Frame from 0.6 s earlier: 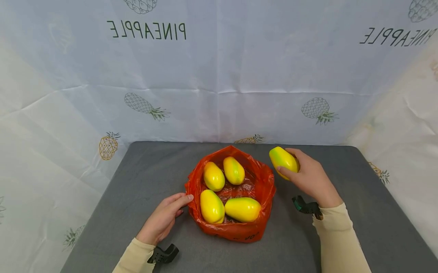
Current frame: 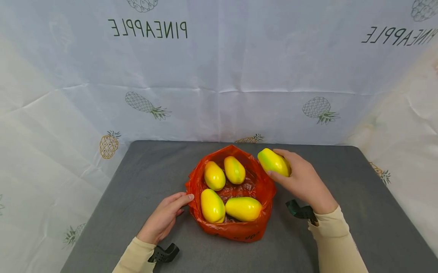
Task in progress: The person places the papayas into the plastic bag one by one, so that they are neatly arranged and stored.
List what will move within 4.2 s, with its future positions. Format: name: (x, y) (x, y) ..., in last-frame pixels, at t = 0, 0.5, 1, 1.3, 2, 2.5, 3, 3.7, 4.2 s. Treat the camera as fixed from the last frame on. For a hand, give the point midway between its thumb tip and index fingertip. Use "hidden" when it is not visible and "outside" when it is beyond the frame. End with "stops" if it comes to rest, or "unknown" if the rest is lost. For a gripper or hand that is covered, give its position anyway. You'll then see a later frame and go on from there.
yellow-green papaya: (274, 163) (265, 166) (256, 174) (251, 177) (246, 181) (245, 183) (244, 185) (246, 186) (245, 190)
right hand: (272, 162) (264, 167) (253, 174) (248, 178) (244, 182) (243, 184) (244, 187) (245, 189) (244, 193)

